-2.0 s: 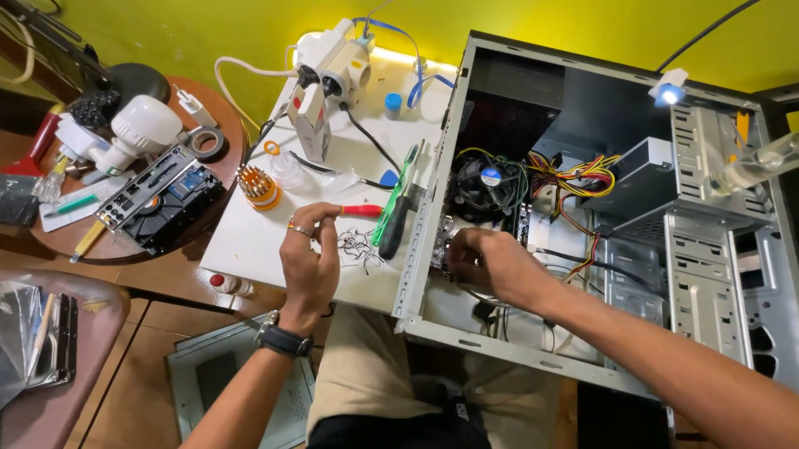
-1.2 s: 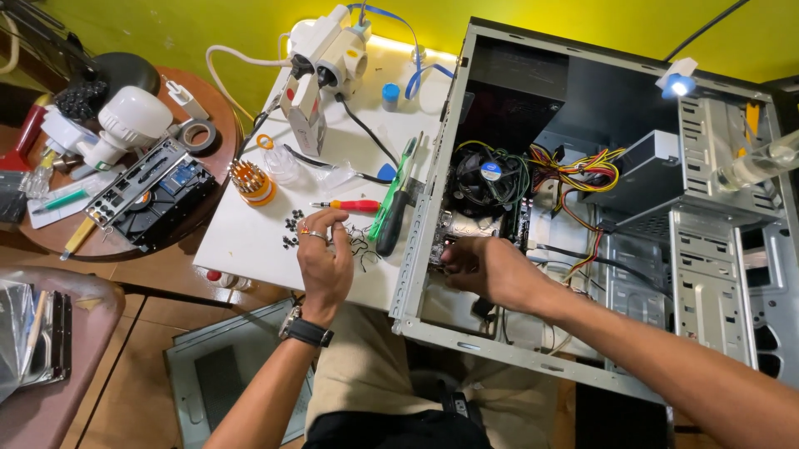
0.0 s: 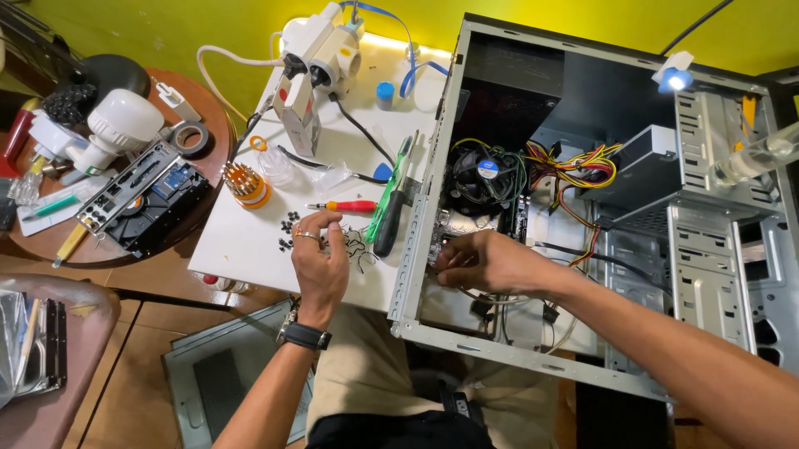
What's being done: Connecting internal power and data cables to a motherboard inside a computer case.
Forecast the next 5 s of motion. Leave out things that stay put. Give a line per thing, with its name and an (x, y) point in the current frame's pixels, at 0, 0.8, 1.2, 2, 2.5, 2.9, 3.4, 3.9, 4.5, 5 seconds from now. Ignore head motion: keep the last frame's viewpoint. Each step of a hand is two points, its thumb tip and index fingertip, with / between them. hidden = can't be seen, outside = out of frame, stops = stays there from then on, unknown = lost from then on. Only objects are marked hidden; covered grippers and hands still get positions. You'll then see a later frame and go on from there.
left hand: (328, 223)/(340, 216) (327, 224)/(338, 216) (328, 223)/(339, 216) (328, 225)/(337, 217) (326, 233)/(339, 221) (353, 249)/(355, 231) (350, 234)/(360, 228) (456, 233)/(467, 224) (457, 212)/(469, 197) (348, 238)/(357, 232)
right hand: (440, 281)/(441, 275) (439, 288)/(444, 279) (448, 290)/(453, 280) (453, 279)/(448, 278) (497, 247)/(498, 250) (559, 280)/(558, 276) (523, 308)/(529, 317) (532, 332)/(494, 307) (537, 281)/(531, 274) (476, 296)/(472, 280)

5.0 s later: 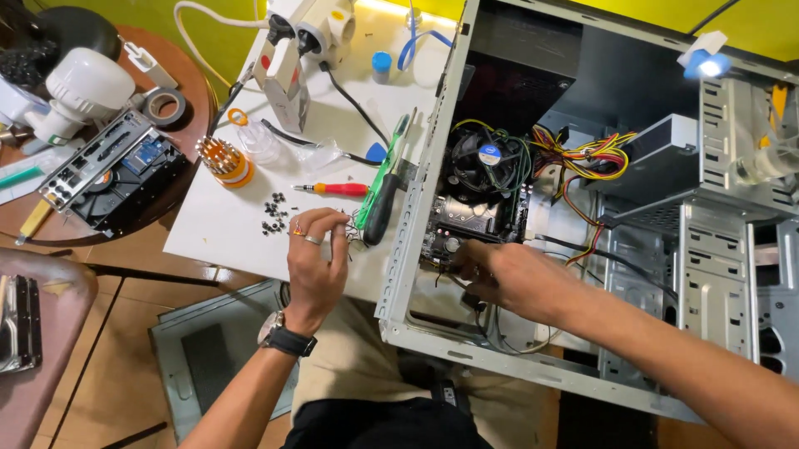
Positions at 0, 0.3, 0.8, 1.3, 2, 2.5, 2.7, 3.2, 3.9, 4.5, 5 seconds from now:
right hand: (470, 292)/(467, 274) (473, 289)/(464, 282) (461, 287)/(456, 284) (480, 284)/(469, 283) (487, 289)/(482, 287) (521, 287)/(496, 262) (515, 284)/(497, 265) (499, 282)/(490, 280) (475, 271)/(468, 266) (473, 278)/(450, 280) (467, 283)/(458, 283)

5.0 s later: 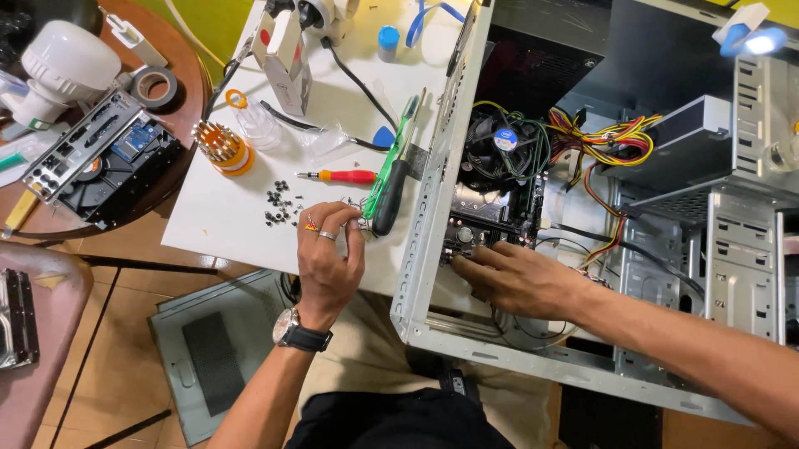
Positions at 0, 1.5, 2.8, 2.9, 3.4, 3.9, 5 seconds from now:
grey front-panel cable: (477, 279) (473, 272) (494, 280) (494, 280) (494, 280) (494, 280) (521, 295)
right hand: (480, 275)/(472, 276) (460, 272)/(466, 269) (586, 253)/(589, 254) (585, 253)/(588, 259) (573, 262)/(572, 259) (561, 272)/(558, 280) (606, 289)/(596, 282)

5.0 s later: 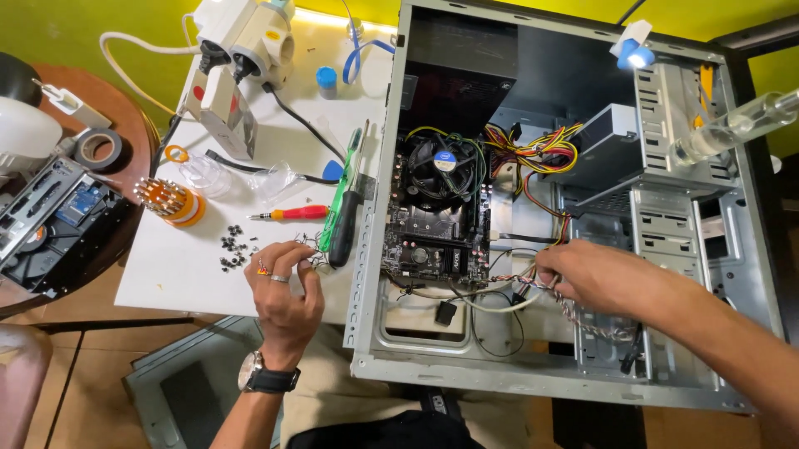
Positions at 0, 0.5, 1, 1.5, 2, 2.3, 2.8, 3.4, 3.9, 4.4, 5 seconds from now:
grey cable with black header plug: hidden hidden (458, 315) (512, 238) (547, 213) (544, 217) (534, 199) (515, 190) (530, 188) (536, 181) (536, 230)
grey front-panel cable: (481, 306) (444, 301) stops
left hand: (302, 260)/(312, 255) (300, 261)/(312, 254) (302, 261)/(314, 254) (286, 226)/(304, 215) (526, 231)/(534, 206) (527, 243)/(534, 219) (328, 194)/(330, 174) (284, 231)/(281, 212) stops
right hand: (559, 290)/(550, 283) (522, 281)/(540, 278) (456, 337)/(457, 328) (508, 237)/(500, 208) (528, 241)/(534, 185) (530, 240)/(538, 198) (544, 226)/(538, 195) (523, 190)/(495, 186) (538, 190)/(525, 187) (542, 195)/(542, 183) (538, 253)/(534, 218)

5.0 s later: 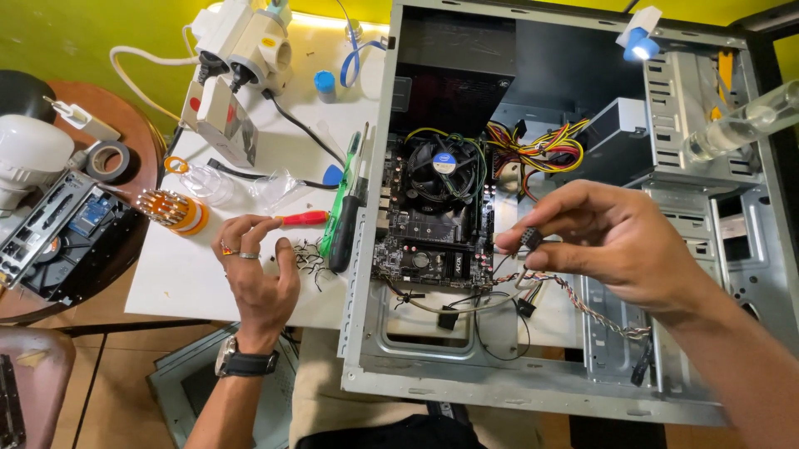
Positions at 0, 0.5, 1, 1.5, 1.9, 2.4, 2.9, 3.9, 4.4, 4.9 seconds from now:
grey cable with black header plug: (531, 238) (560, 266) (568, 268) (566, 267) (498, 233) (458, 272) (451, 270) (448, 270) stops
right hand: (533, 262)/(527, 226) (555, 282)/(564, 258) (560, 284)/(576, 249) (559, 281)/(573, 250) (506, 237)/(491, 231) (457, 278)/(456, 272) (456, 280)/(455, 274) (456, 281)/(457, 276) (455, 283)/(455, 282) (453, 277)/(454, 284)

